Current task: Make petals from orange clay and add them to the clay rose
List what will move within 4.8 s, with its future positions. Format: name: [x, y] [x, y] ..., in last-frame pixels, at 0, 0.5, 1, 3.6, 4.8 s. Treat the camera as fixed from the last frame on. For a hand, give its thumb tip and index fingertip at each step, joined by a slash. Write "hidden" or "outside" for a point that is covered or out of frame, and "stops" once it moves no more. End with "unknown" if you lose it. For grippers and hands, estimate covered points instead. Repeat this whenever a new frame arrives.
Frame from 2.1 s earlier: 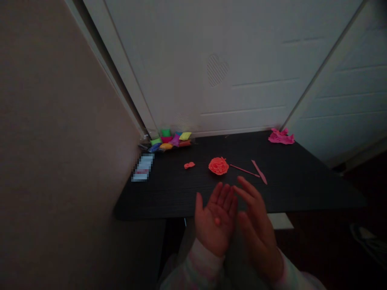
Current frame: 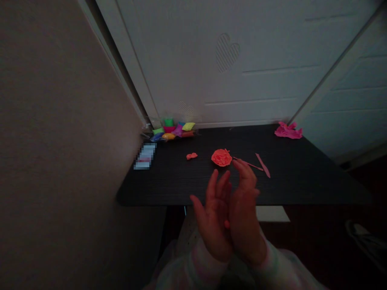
small orange clay ball: [227, 224] [216, 204] hidden [212, 197] [224, 215]
left hand: [190, 192]/[217, 174] [197, 179]/[217, 169] [202, 180]/[216, 170] unknown
right hand: [249, 188]/[235, 163] [239, 176]/[239, 161] [213, 178]/[209, 165] [206, 168]/[202, 165] [253, 196]/[244, 183]

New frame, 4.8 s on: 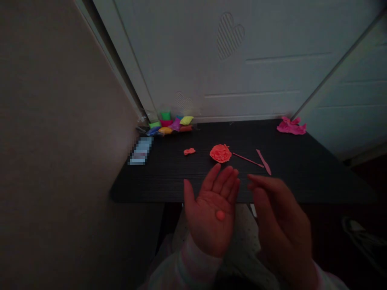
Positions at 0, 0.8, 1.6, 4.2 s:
left hand: [189, 179]/[218, 166] [184, 184]/[206, 160] [184, 189]/[212, 157] [188, 189]/[205, 167]
right hand: [252, 195]/[243, 180] [232, 185]/[224, 166] [240, 184]/[230, 164] [224, 180]/[225, 164]

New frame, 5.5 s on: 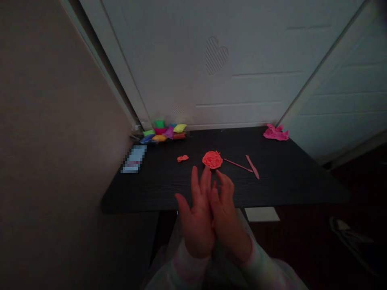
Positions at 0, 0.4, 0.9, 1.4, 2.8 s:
small orange clay ball: [213, 226] [213, 224] [213, 223] [209, 213] [208, 204]
left hand: [177, 191]/[199, 168] [181, 191]/[203, 171] [187, 187]/[208, 174] [190, 182]/[211, 172] [208, 201]/[205, 199]
right hand: [215, 186]/[216, 169] [215, 187]/[216, 169] [218, 186]/[218, 168] [217, 218]/[213, 205] [231, 162]/[233, 158]

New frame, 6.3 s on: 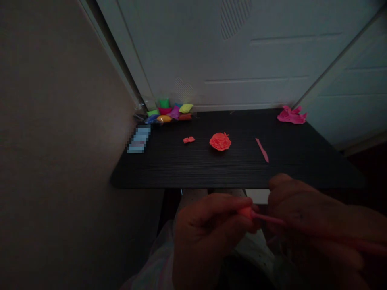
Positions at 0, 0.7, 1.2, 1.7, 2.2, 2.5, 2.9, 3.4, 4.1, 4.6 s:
small orange clay ball: [246, 213] [246, 211] [243, 206] [250, 209] [259, 217] [260, 218] [259, 216] [257, 214] [230, 182] [232, 183]
thin pink sculpting stick: hidden [323, 230] [307, 168] [337, 164] [343, 177] [346, 176] [345, 176] [342, 173] [250, 157] [249, 158]
left hand: [253, 219]/[251, 204] [255, 218]/[253, 204] [240, 199]/[243, 194] [249, 203]/[259, 205] [262, 214]/[280, 236] [260, 215]/[278, 234] [257, 212]/[274, 233] [257, 208]/[272, 231] [223, 178]/[233, 185] [228, 180]/[235, 186]

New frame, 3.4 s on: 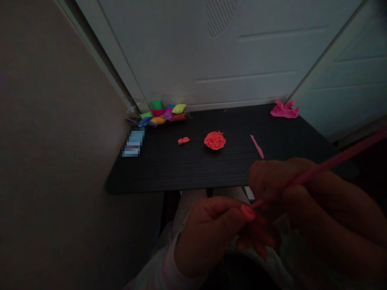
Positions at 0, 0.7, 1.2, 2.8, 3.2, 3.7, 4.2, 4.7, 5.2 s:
small orange clay ball: [248, 213] [222, 182] [224, 182] [261, 234] [258, 225] [253, 215] [250, 212] [250, 213] [253, 214]
thin pink sculpting stick: [324, 167] [245, 154] [243, 155] [357, 212] [352, 214] [348, 200] [342, 198] [340, 186] [342, 188]
left hand: [246, 207]/[263, 229] [216, 178]/[225, 184] [220, 179]/[227, 185] [269, 242]/[276, 245] [262, 231]/[270, 229] [259, 226]/[261, 226] [251, 217]/[256, 217] [251, 218]/[258, 212] [256, 221]/[261, 216]
right hand: [285, 198]/[263, 213] [241, 158]/[242, 157] [242, 154]/[244, 150] [338, 220]/[345, 207] [311, 227]/[306, 222] [305, 212]/[306, 208] [297, 212]/[304, 205] [296, 205]/[298, 200] [297, 203]/[300, 198]

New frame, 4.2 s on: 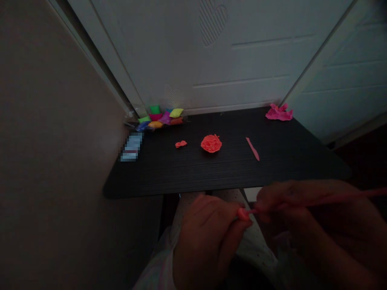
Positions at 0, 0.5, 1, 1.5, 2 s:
thin pink sculpting stick: [322, 200] [320, 189] [321, 191] [322, 201] [321, 198]
left hand: [244, 219]/[248, 219] [244, 220]/[251, 215] [248, 223]/[253, 219] [248, 224]/[252, 214] [251, 226]/[257, 216]
right hand: [284, 214]/[288, 207] [283, 207]/[282, 203] [283, 205]/[284, 201] [279, 213]/[286, 204] [276, 210]/[285, 207]

